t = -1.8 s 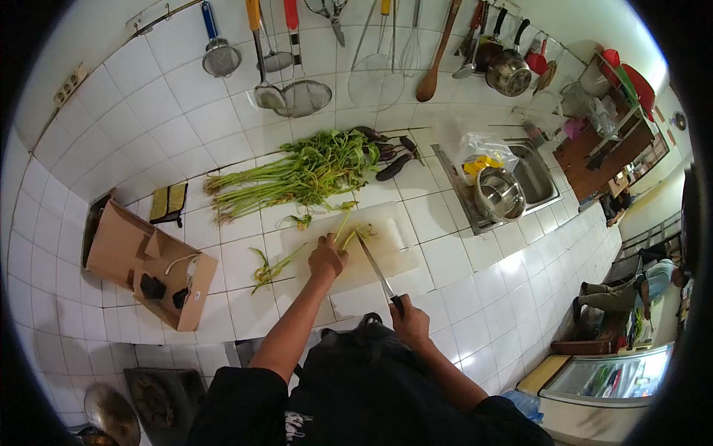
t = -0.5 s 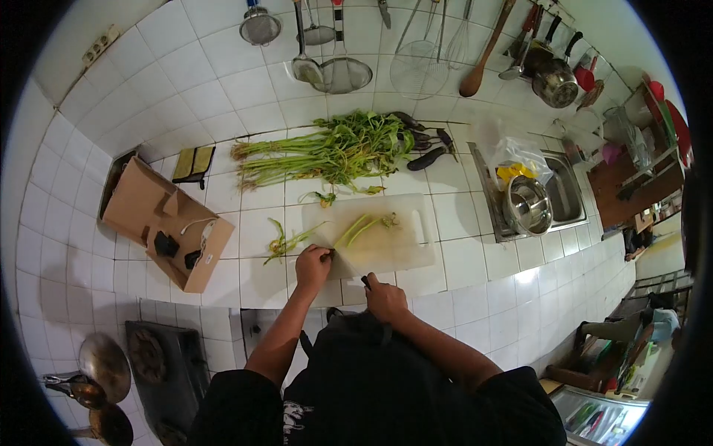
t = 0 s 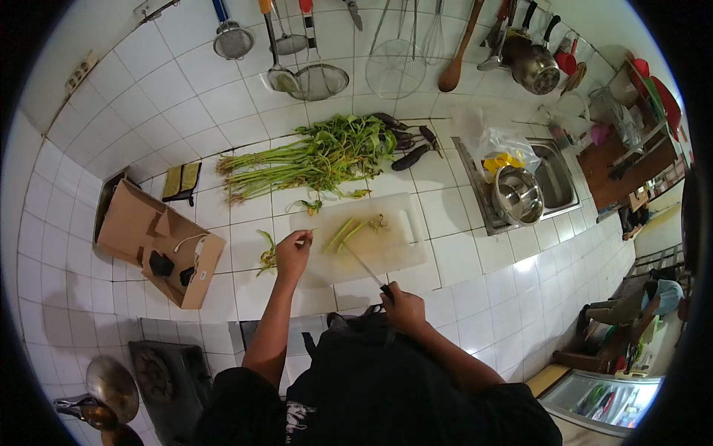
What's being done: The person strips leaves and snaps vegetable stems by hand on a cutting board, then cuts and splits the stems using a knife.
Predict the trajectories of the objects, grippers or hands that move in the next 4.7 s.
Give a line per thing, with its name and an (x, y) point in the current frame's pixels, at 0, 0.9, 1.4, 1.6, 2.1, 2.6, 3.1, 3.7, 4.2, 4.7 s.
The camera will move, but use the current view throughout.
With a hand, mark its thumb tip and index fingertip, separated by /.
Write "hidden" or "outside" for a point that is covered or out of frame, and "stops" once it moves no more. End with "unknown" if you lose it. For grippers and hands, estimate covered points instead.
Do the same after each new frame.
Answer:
large black-handled kitchen knife: (372, 274) (415, 257) (414, 251) (420, 240) (423, 227) (419, 228) (423, 232) (417, 237) (415, 237) (408, 238)
green vegetable stem piece: (350, 234) (350, 234) (360, 229) (370, 221) (441, 212) (435, 214) (440, 224) (438, 229) (430, 232) (430, 229)
green vegetable stem piece: (338, 235) (330, 231) (318, 247) stops
left hand: (310, 237)/(308, 233) (320, 243)/(322, 238) (350, 235)/(345, 228) (360, 225)/(356, 224) (404, 226)/(401, 223) (401, 232)/(401, 228) (405, 235)/(405, 232) (403, 237)/(403, 236) (405, 236)/(401, 238) (407, 234)/(400, 232)
right hand: (381, 298)/(389, 291) (425, 288)/(434, 286) (427, 281)/(436, 279) (433, 275)/(439, 274) (452, 278)/(451, 268) (449, 277)/(452, 267) (454, 281)/(459, 271) (450, 285)/(455, 274) (443, 283)/(450, 282) (438, 283)/(449, 285)

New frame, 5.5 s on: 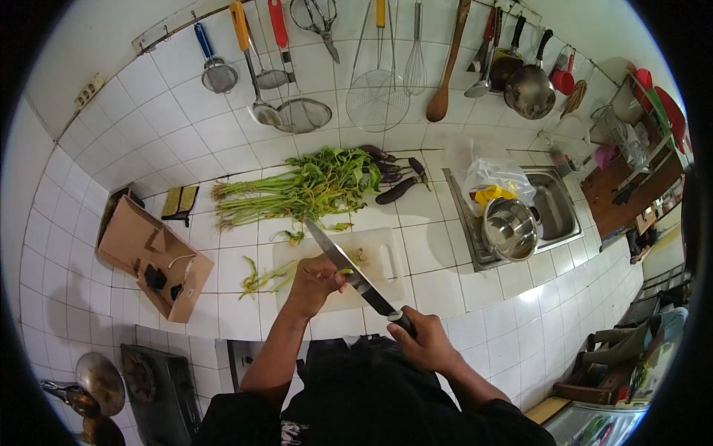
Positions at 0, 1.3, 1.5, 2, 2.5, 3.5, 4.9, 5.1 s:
large black-handled kitchen knife: (361, 282) (352, 291) (352, 288) (350, 285) stops
green vegetable stem piece: (344, 272) (334, 276) (332, 274) (328, 274) (328, 267) (335, 267) (350, 258) (353, 256)
left hand: (340, 276)/(341, 280) (328, 287)/(334, 286) (332, 286)/(340, 285) (333, 287)/(344, 274) (327, 280)/(323, 267) (314, 277)/(307, 261) (320, 281)/(323, 278) (319, 281)/(321, 278)
right hand: (389, 326)/(398, 328) (383, 334)/(393, 334) (381, 331)/(393, 332) (381, 327)/(392, 328) (382, 326)/(392, 327) (380, 332)/(388, 333) (373, 333)/(385, 336) (372, 334)/(383, 336)

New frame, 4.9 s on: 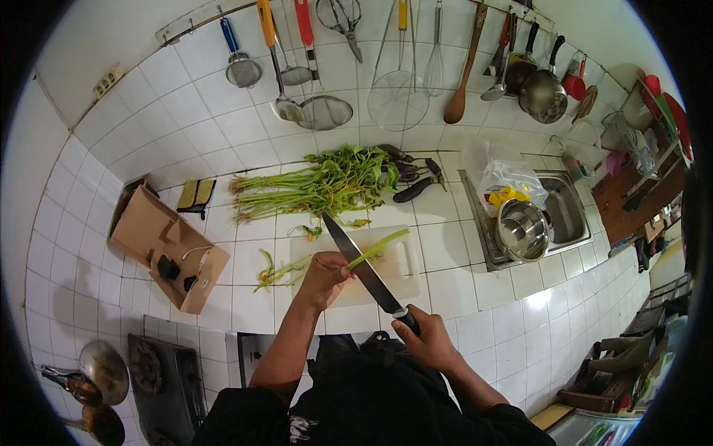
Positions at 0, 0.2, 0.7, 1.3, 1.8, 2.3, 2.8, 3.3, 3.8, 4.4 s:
large black-handled kitchen knife: (368, 275) (367, 276) (357, 281) (356, 276) (399, 259) (393, 267) (368, 261) (337, 263) (339, 257) (331, 248)
green vegetable stem piece: (373, 249) (377, 247) (356, 240) (355, 253) (347, 263) (346, 263) (336, 268) stops
green vegetable stem piece: hidden hidden hidden hidden (303, 275) (303, 275) (311, 261) (296, 248) (313, 251) (314, 243)
left hand: (343, 271)/(345, 269) (342, 271)/(344, 268) (334, 267)/(334, 268) (336, 279)/(337, 277) (343, 276)/(333, 268) (345, 282)/(338, 273) (311, 272)/(307, 269) (287, 246)/(300, 248) (307, 252)/(313, 249) (310, 241)/(314, 242)
right hand: (393, 324)/(404, 327) (391, 325)/(402, 327) (383, 325)/(394, 326) (379, 321)/(389, 323) (411, 300)/(418, 311) (404, 305)/(413, 315) (377, 298)/(387, 307) (343, 309)/(352, 316) (345, 304)/(356, 311) (347, 291)/(363, 294)

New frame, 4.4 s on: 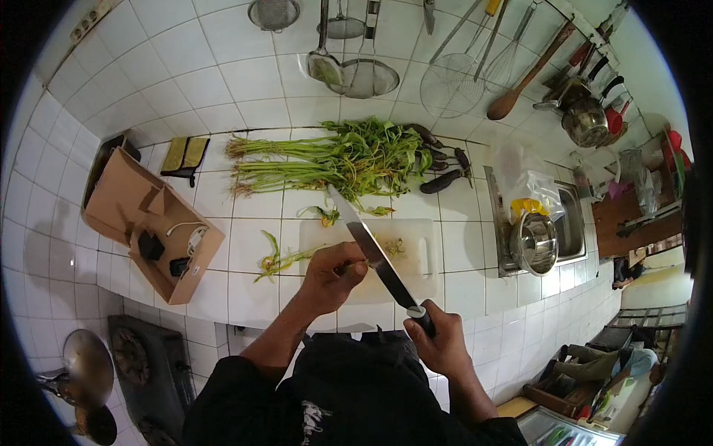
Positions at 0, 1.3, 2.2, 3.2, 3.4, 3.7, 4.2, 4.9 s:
large black-handled kitchen knife: (382, 265) (395, 283) (425, 290) (428, 283) (418, 276) (412, 273) (417, 271) (430, 267)
green vegetable stem piece: (369, 264) (378, 267) (412, 264) (414, 264) (408, 252) (399, 248) (418, 255) (436, 247)
left hand: (366, 263)/(367, 261) (378, 272)/(372, 269) (409, 275)/(403, 275) (399, 277)/(400, 273) (396, 266)/(397, 262) (385, 259)/(385, 257) (402, 265)/(400, 266) (413, 263)/(422, 268)
right hand: (403, 321)/(417, 323) (411, 337)/(422, 340) (448, 337)/(451, 339) (453, 322)/(458, 324) (445, 319)/(449, 322) (440, 315)/(447, 317) (440, 315)/(445, 315) (451, 313)/(456, 314)

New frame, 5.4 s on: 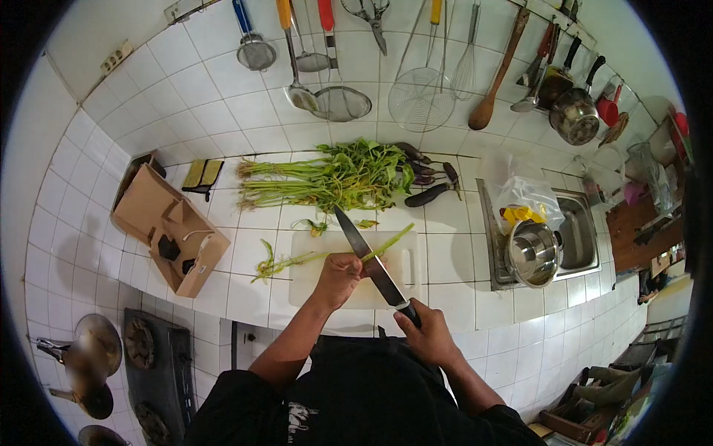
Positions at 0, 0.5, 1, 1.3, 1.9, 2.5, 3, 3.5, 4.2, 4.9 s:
large black-handled kitchen knife: (377, 271) (371, 273) (367, 271) (364, 272) (371, 271) (361, 259) (425, 230) (416, 248) (424, 254) (423, 257)
green vegetable stem piece: (345, 271) (345, 271) (345, 271) (345, 271) (345, 271) (345, 271) (345, 271) (345, 271) (345, 271) (361, 262)
green vegetable stem piece: (384, 244) (370, 235) (362, 229) (360, 232) (377, 221) (378, 241) (333, 262) (337, 255) (346, 269) (364, 263)
left hand: (353, 264)/(365, 271) (342, 264)/(367, 263) (337, 253)/(363, 252) (339, 253)/(365, 255) (344, 244)/(372, 243) (343, 260)/(371, 261) (331, 267)/(332, 264) (335, 273)/(336, 265) (339, 263)/(341, 257) (360, 271)/(350, 254)
right hand: (396, 315)/(405, 317) (390, 318)/(399, 322) (385, 316)/(394, 320) (381, 317)/(390, 322) (382, 317)/(392, 321) (380, 305)/(391, 310) (426, 278)/(430, 292) (420, 294)/(426, 308) (429, 301)/(435, 314) (427, 301)/(432, 312)

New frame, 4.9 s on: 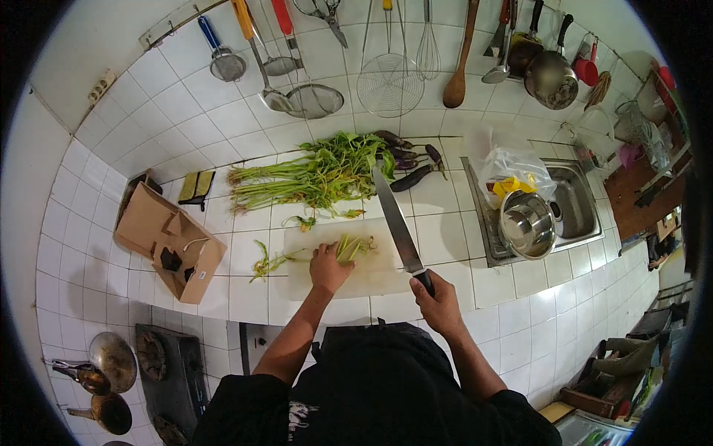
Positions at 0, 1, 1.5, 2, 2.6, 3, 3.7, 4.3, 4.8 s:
large black-handled kitchen knife: (402, 236) (372, 239) (335, 258) (323, 257) (323, 252) (317, 260) (309, 262) (339, 257) (348, 254)
green vegetable stem piece: (343, 248) (318, 261) (318, 261) (318, 261) (318, 261) (318, 261) (318, 261) (318, 261) hidden
green vegetable stem piece: (348, 249) (319, 259) (319, 259) (319, 259) (319, 259) (319, 259) (319, 259) hidden hidden
thin green vegetable stem piece: (293, 255) (275, 253) (211, 240) (241, 233) (247, 226) (232, 232) (264, 268) (287, 253) (323, 267)
left hand: (350, 260)/(338, 244) (294, 255)/(294, 248) (257, 238)/(267, 240) (288, 243)/(311, 241) (295, 238)/(313, 235) (278, 234)/(296, 240) (305, 271)/(306, 271) (321, 252)/(325, 261) (330, 261)/(340, 266)
right hand: (411, 280)/(419, 291) (381, 280)/(390, 295) (344, 305)/(352, 314) (335, 307)/(350, 313) (341, 300)/(356, 304) (336, 306)/(350, 310) (326, 308)/(339, 313) (362, 301)/(373, 307) (381, 295)/(393, 296)

